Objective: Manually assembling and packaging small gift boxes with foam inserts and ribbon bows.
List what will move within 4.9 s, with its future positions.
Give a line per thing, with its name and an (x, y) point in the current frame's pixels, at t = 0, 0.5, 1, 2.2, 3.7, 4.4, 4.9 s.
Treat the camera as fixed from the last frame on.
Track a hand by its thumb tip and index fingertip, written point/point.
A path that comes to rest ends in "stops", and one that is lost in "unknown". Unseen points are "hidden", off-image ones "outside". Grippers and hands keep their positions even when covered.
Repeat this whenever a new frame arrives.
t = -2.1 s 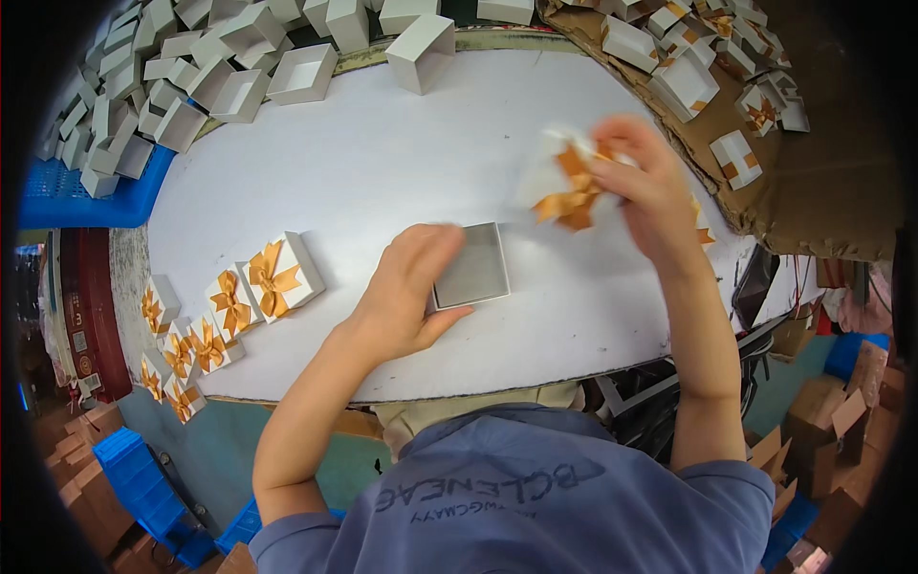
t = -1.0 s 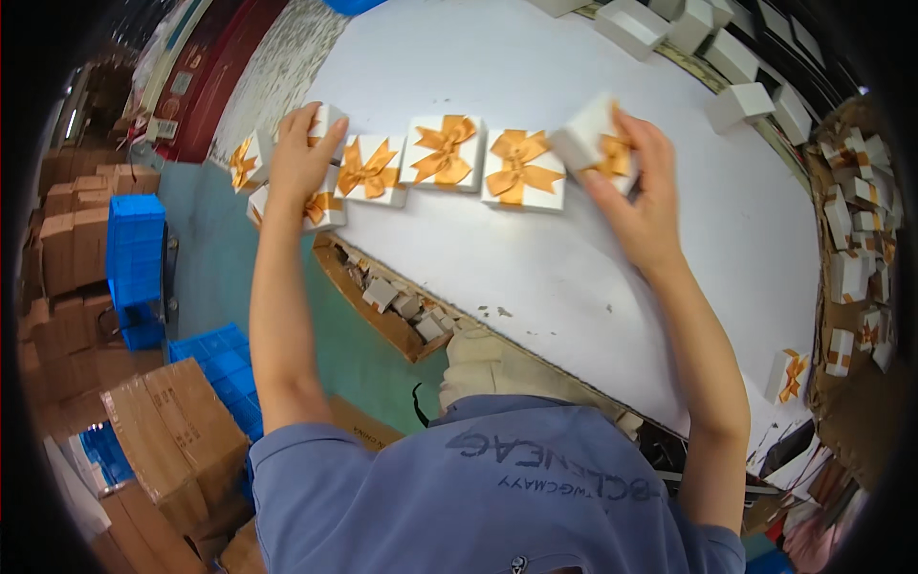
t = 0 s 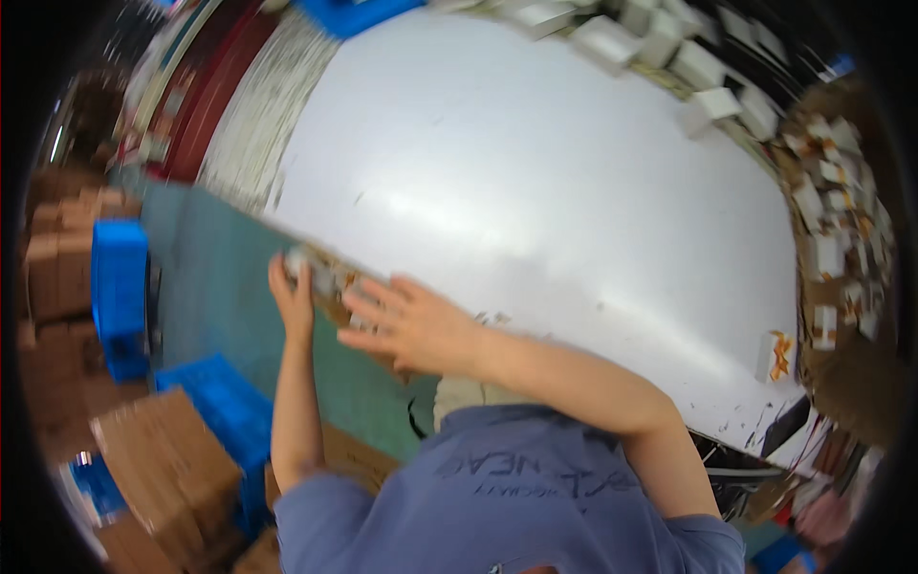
white box base: hidden (695, 70) (695, 70) (683, 194) (626, 276) (615, 286) hidden
white box base: (710, 112) (710, 112) (616, 74) (551, 82) stops
white lid with gold bow: hidden hidden hidden hidden (778, 285) (618, 266) (575, 248)
left hand: (304, 266)/(278, 254) (587, 196)/(620, 163) (596, 119)/(587, 86) (669, 229)/(717, 184) (610, 316)/(644, 303) (601, 307)/(643, 212) (565, 270)/(608, 196)
right hand: (399, 366)/(345, 334) (711, 194)/(747, 150) (732, 57)/(727, 32) (734, 190)/(737, 141) (808, 178)/(819, 182) (639, 259)/(640, 223) (714, 168)/(727, 146)

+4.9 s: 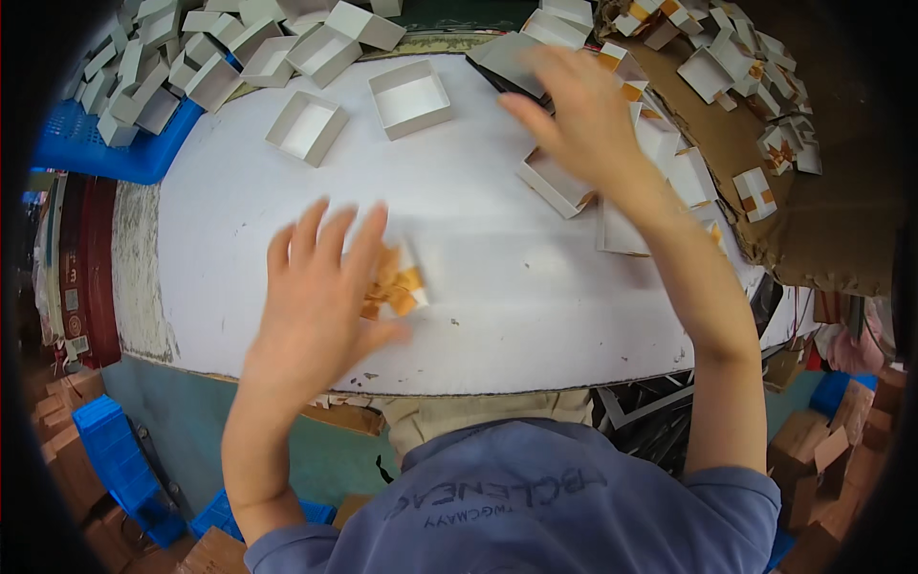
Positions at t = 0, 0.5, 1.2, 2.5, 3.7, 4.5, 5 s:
white box base: (410, 99) (454, 230) (462, 297) hidden hidden hidden hidden
white box base: (306, 128) (306, 128) (306, 128) (377, 232) hidden hidden hidden
white box base: (324, 53) (324, 53) (324, 53) (324, 53) (311, 56) (420, 246) (441, 271)
white lid with gold bow: (393, 281) (232, 365) stops
white lid with gold bow: (556, 179) (556, 179) (459, 255) (222, 334) stops
white lid with gold bow: (642, 141) (642, 141) (642, 141) (625, 148) (189, 257) stops
white lid with gold bow: hidden hidden hidden hidden (627, 107) (615, 147) (444, 253)
gray foam insert: (509, 60) (472, 213) hidden hidden hidden hidden hidden
gray foam insert: hidden hidden hidden (513, 94) (497, 87) (420, 246) hidden
left hand: (397, 307)/(391, 216) (461, 258)/(449, 177) (457, 320)/(423, 223) (378, 283)/(394, 234) (325, 90)/(303, 63) (413, 297)/(432, 244) (443, 294)/(442, 200)
right hand: (511, 103)/(517, 70) (497, 250)/(473, 236) (465, 226)/(452, 195) (603, 109)/(597, 89) (521, 110)/(504, 93) (588, 178)/(605, 149) (458, 228)/(446, 195)

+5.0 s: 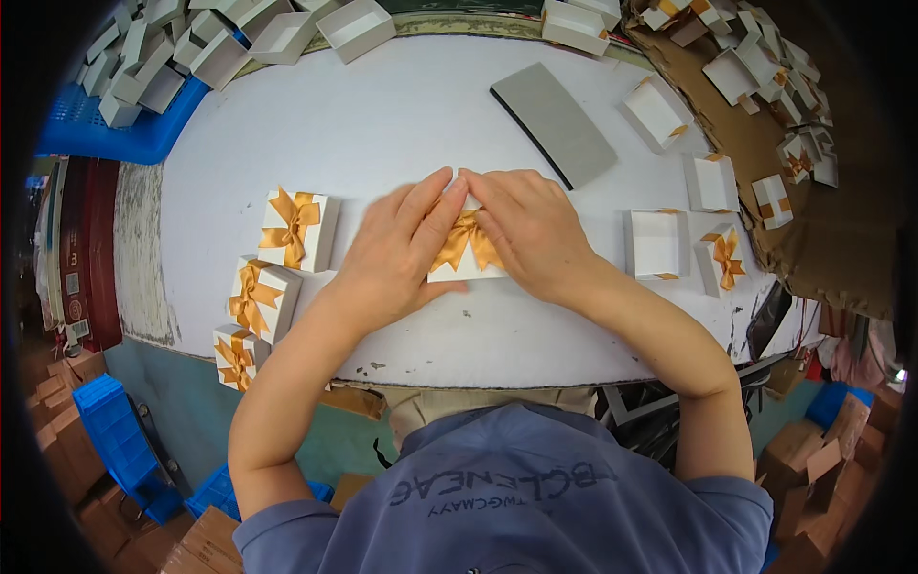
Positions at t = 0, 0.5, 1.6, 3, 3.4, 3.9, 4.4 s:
white box base: (356, 29) (356, 29) (429, 208) hidden hidden hidden hidden
white box base: (283, 39) (283, 39) (283, 39) (452, 183) (462, 206) (471, 232) hidden
white lid with gold bow: (465, 240) (229, 221) stops
white lid with gold bow: (657, 112) (657, 112) (448, 149) (291, 235) (291, 235) (291, 235) hidden
white lid with gold bow: hidden hidden (646, 106) (653, 101) (541, 114) (473, 222) (292, 262)
gray foam insert: (534, 100) (517, 113) (424, 210) hidden hidden hidden hidden
gray foam insert: (577, 151) (593, 134) hidden (453, 184) (462, 207) hidden hidden
left hand: (460, 281)/(466, 186) (373, 114)/(353, 53) (432, 252)/(398, 154) (441, 248)/(472, 193) (455, 259)/(482, 229) (474, 266)/(474, 168) (310, 303)/(253, 252)
right hand: (480, 216)/(470, 181) (528, 156)/(535, 128) (456, 114)/(440, 104) (631, 157)/(627, 125) (564, 80)/(545, 73) (482, 200)/(471, 167) outside

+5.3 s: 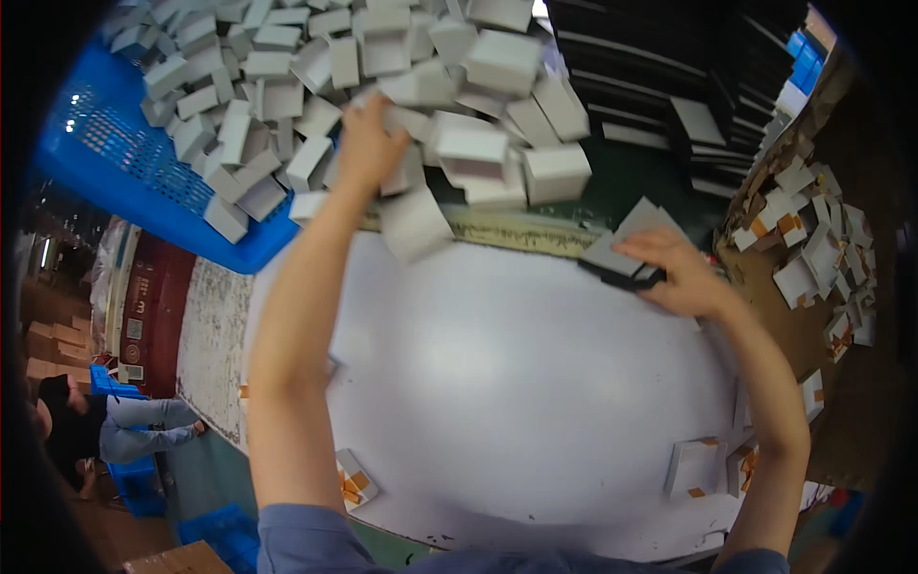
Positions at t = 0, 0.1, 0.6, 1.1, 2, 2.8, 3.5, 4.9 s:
white box base: (416, 224) (416, 224) (416, 224) (559, 462) (559, 475) hidden hidden hidden
white box base: hidden hidden (451, 231) (504, 419) (504, 419) (509, 418) (572, 485) hidden
white box base: hidden hidden (442, 301) (442, 301) (442, 301) (442, 301) (442, 301) (548, 428)
white lid with gold bow: (697, 469) (697, 469) (697, 469) (697, 469) (584, 483) (392, 511) stops
white lid with gold bow: (753, 402) (753, 402) (753, 402) (753, 402) (753, 402) (756, 407) (759, 412) (434, 449)
gray foam insert: hidden hidden (560, 330) (597, 474) (563, 513) hidden hidden hidden
gray foam insert: hidden hidden hidden (618, 365) (618, 365) (607, 344) (579, 495) hidden
gray foam insert: (631, 241) (634, 261) (630, 282) (630, 282) (630, 282) (630, 282) (630, 282) (588, 446)
left hand: (398, 134)/(385, 98) (422, 161)/(420, 127) (438, 251)/(448, 220) (554, 516)/(548, 482) (553, 517)/(564, 488) (521, 459)/(498, 424) (544, 508)/(584, 489) (555, 464)/(540, 384)
right hand: (651, 291)/(618, 248) (654, 307)/(620, 261) (599, 343)/(571, 320) (636, 483)/(628, 477) (591, 455)/(586, 440) (628, 337)/(614, 323) (729, 428)/(743, 409) (616, 456)/(611, 448)

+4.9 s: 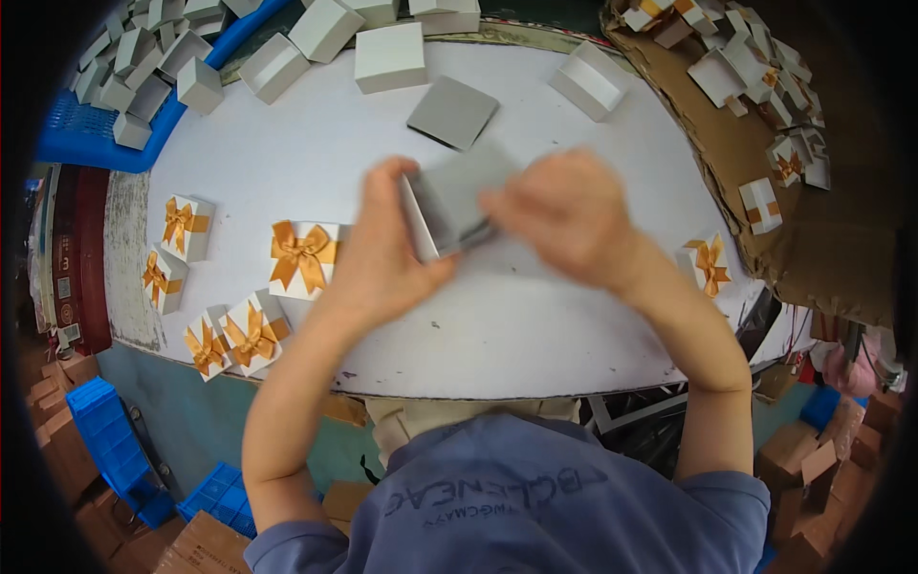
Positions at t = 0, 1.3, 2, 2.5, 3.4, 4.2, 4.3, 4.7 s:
white box base: (435, 215) (514, 299) hidden hidden hidden hidden hidden hidden
white box base: (390, 57) (390, 57) (384, 68) (509, 270) hidden hidden hidden hidden
white box base: hidden hidden hidden hidden hidden outside outside (405, 11)
white lid with gold bow: (704, 265) (522, 284) (313, 235) (313, 235) (313, 235) hidden hidden hidden
white lid with gold bow: (760, 205) (760, 205) (760, 205) (760, 205) (538, 258) hidden hidden hidden
gray foam insert: (453, 112) (453, 112) (456, 226) (540, 265) hidden hidden hidden hidden
gray foam insert: hidden hidden hidden hidden hidden outside outside (514, 18)
left hand: (451, 256)/(409, 158) (498, 325)/(533, 235) (401, 93)/(408, 17) (513, 305)/(530, 222) (518, 298)/(549, 211) (342, 200)/(287, 107) (427, 92)/(424, 8) (421, 46)/(391, 14)
right hand: (514, 218)/(503, 205) (519, 321)/(513, 257) (467, 269)/(461, 250) (550, 313)/(529, 299) (540, 275)/(556, 206) outside outside (537, 46)/(517, 14)

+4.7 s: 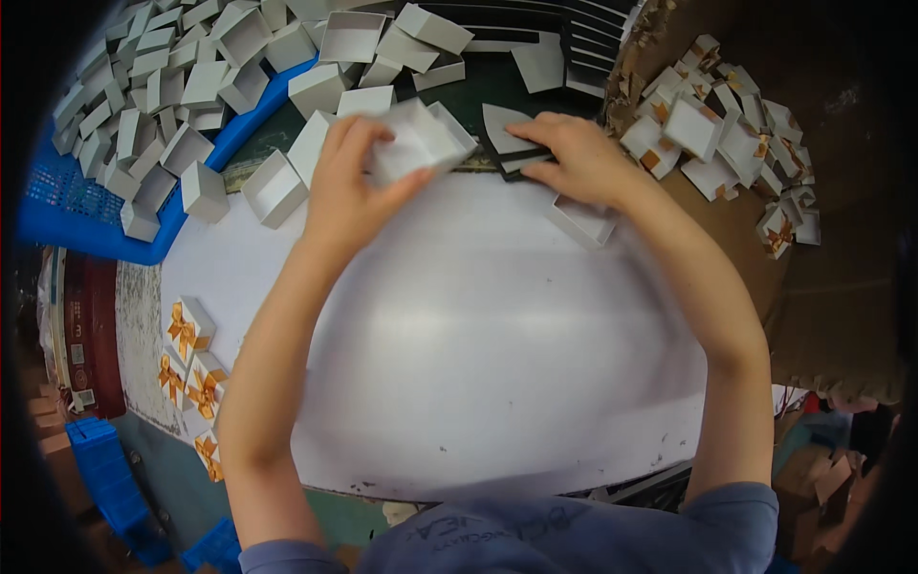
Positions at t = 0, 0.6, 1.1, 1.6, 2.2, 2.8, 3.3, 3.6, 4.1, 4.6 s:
white box base: (402, 143) (522, 372) (479, 385) (514, 419) hidden hidden hidden hidden hidden hidden
white box base: (445, 139) (454, 263) (454, 263) (454, 263) (461, 262) (483, 378) (476, 377) (454, 385) (504, 405) (480, 398)
white lid with gold bow: hidden (687, 153) (680, 191) (516, 405) (320, 409) stops
white lid with gold bow: hidden hidden hidden (672, 228) (672, 228) (672, 228) (661, 220) (659, 205) (518, 356) (482, 390)
gray foam insert: (511, 132) (524, 359) (478, 382) hidden hidden hidden hidden hidden hidden hidden
gray foam insert: hidden (513, 190) (513, 190) (513, 190) (492, 178) (484, 380) (478, 380) (456, 388) (505, 412) hidden
left hand: (419, 179)/(388, 142) (517, 412)/(508, 325) (475, 429)/(484, 373) (507, 433)/(500, 373) (464, 314)/(442, 226) (481, 423)/(515, 385) (470, 417)/(500, 390) (458, 421)/(474, 404) (501, 422)/(468, 345) (471, 409)/(476, 340)
right hand: (533, 163)/(513, 127) (537, 398)/(544, 397) (667, 200)/(676, 183) (523, 362)/(515, 347) (506, 193)/(514, 178) (606, 313)/(609, 301) (635, 248)/(648, 226) (619, 226)/(640, 194) (518, 328)/(500, 311) (495, 373)/(487, 327)

